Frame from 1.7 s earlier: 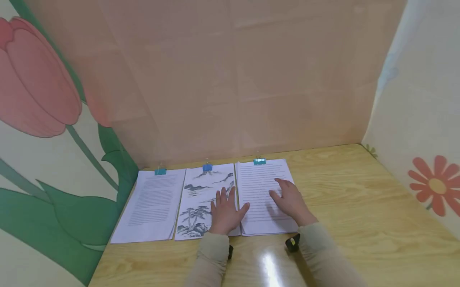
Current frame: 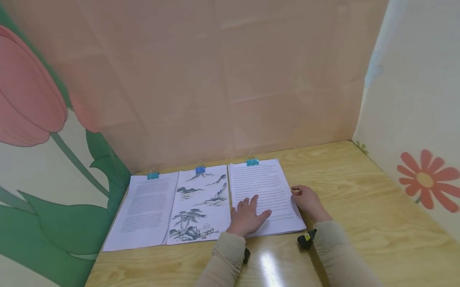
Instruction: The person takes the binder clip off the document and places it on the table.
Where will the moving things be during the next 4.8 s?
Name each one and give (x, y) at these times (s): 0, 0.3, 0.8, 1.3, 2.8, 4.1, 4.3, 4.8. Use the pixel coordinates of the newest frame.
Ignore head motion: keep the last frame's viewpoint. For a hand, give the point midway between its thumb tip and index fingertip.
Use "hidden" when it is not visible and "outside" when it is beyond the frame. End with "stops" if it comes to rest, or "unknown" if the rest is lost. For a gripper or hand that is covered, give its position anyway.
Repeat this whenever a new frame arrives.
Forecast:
stack of printed text pages: (262, 196) (268, 197) (273, 200) (277, 202) (277, 211) (280, 215) stops
teal binder clip: (252, 162) (257, 162) (262, 164) (264, 166) (263, 168) (267, 171) stops
left hand: (272, 203) (267, 199) (257, 189) (252, 186) (254, 177) (256, 183) stops
right hand: (303, 194) (308, 195) (314, 197) (316, 201) (325, 199) (278, 161) stops

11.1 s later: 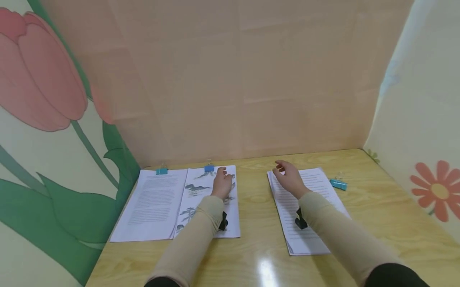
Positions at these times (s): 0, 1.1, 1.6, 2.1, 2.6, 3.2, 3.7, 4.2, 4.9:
paper stack with landscape drawing: (208, 200) (208, 200) (211, 200) (212, 200) (221, 202) (228, 201) (232, 203) (233, 206) (235, 208)
blue binder clip: (209, 168) (209, 168) (209, 167) (209, 167) (217, 168) (222, 168) (225, 169) stops
left hand: (236, 171) (214, 181) (207, 184) (205, 186) (209, 186) (209, 186) (216, 191) (217, 187) (215, 180)
right hand: (284, 166) (255, 184) (246, 186) (246, 187) (252, 186) (259, 183) (264, 182) (264, 184) (265, 186)

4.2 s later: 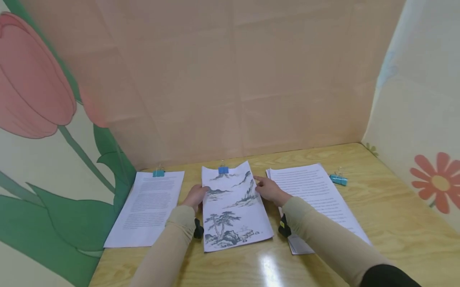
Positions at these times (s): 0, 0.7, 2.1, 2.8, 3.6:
paper stack with landscape drawing: (233, 206) (235, 208) (239, 210) (243, 211) hidden
blue binder clip: (224, 170) (225, 170) (229, 171) (233, 170) hidden
left hand: (215, 187) (213, 181) (217, 180) (222, 181) unknown
right hand: (264, 183) (265, 185) (266, 179) (256, 167) unknown

